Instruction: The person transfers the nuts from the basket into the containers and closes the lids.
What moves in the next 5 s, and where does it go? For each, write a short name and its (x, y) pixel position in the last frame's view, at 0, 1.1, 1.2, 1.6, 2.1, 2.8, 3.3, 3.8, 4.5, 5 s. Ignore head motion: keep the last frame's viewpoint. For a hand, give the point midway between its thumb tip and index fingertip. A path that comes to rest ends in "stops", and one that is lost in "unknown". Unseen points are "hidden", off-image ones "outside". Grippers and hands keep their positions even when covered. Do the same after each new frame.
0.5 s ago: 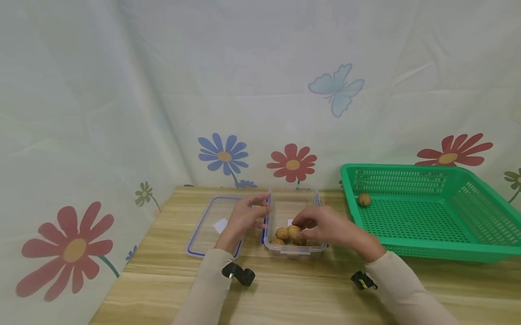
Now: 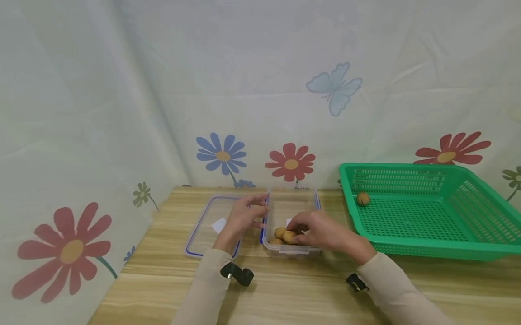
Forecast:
right hand: (284, 234) (286, 230) (286, 232) (285, 233) (298, 213) (340, 179) (352, 173) (355, 179) (356, 196) (354, 199)

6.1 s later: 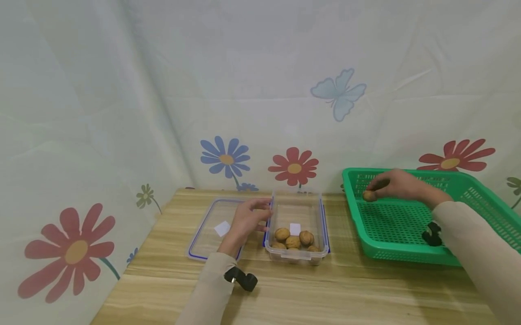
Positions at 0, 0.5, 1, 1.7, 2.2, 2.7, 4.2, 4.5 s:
brown walnut: (370, 195) (369, 182) (357, 181) (335, 194) (316, 213) (307, 232) (306, 241) (306, 241)
right hand: (359, 193) (360, 181) (350, 181) (328, 194) (309, 213) (300, 230) (296, 239) (296, 236)

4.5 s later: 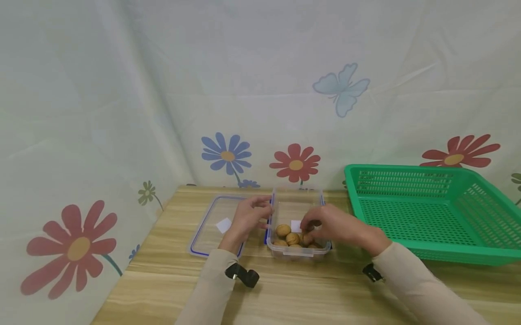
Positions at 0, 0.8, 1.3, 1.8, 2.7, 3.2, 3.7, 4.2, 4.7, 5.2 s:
clear plastic lid with blue seal: (220, 225) (220, 225) (220, 225) (220, 225) (224, 227) (219, 228) (209, 223) (217, 209) (250, 202) (280, 199)
left hand: (267, 202) (256, 193) (227, 188) (212, 190) (201, 209) (196, 219) (185, 210) (189, 197) (219, 190) (247, 189)
right hand: (297, 233) (283, 205) (259, 195) (237, 199) (241, 217) (241, 223) (234, 222) (242, 207) (275, 197) (306, 193)

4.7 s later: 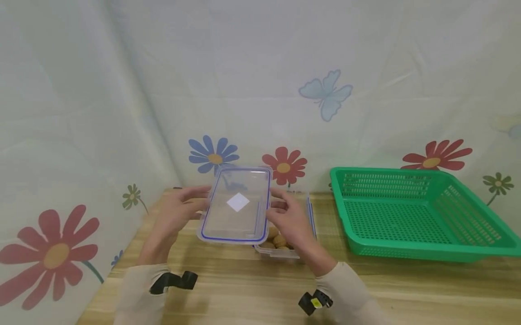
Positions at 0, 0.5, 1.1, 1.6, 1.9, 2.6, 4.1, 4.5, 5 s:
clear plastic lid with blue seal: (238, 204) (267, 201) (281, 202) (285, 198) (287, 194) (286, 187) (286, 206) (284, 209) (285, 214)
left hand: (206, 193) (235, 192) (246, 193) (247, 192) (249, 191) (250, 189) (256, 194) (257, 198) (256, 203)
right hand: (263, 199) (293, 195) (306, 193) (310, 190) (309, 191) (308, 191) (307, 194) (304, 199) (303, 202)

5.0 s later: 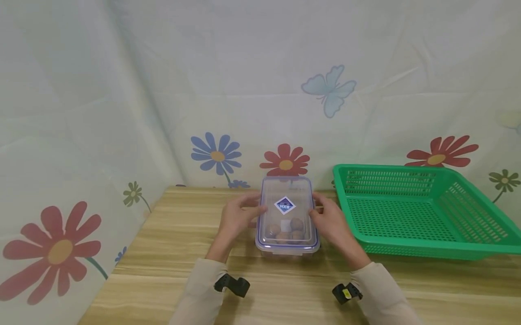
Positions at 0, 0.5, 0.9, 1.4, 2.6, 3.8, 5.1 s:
left hand: (258, 200) (254, 202) (253, 203) stops
right hand: (306, 200) (302, 202) (301, 202) (300, 204) stops

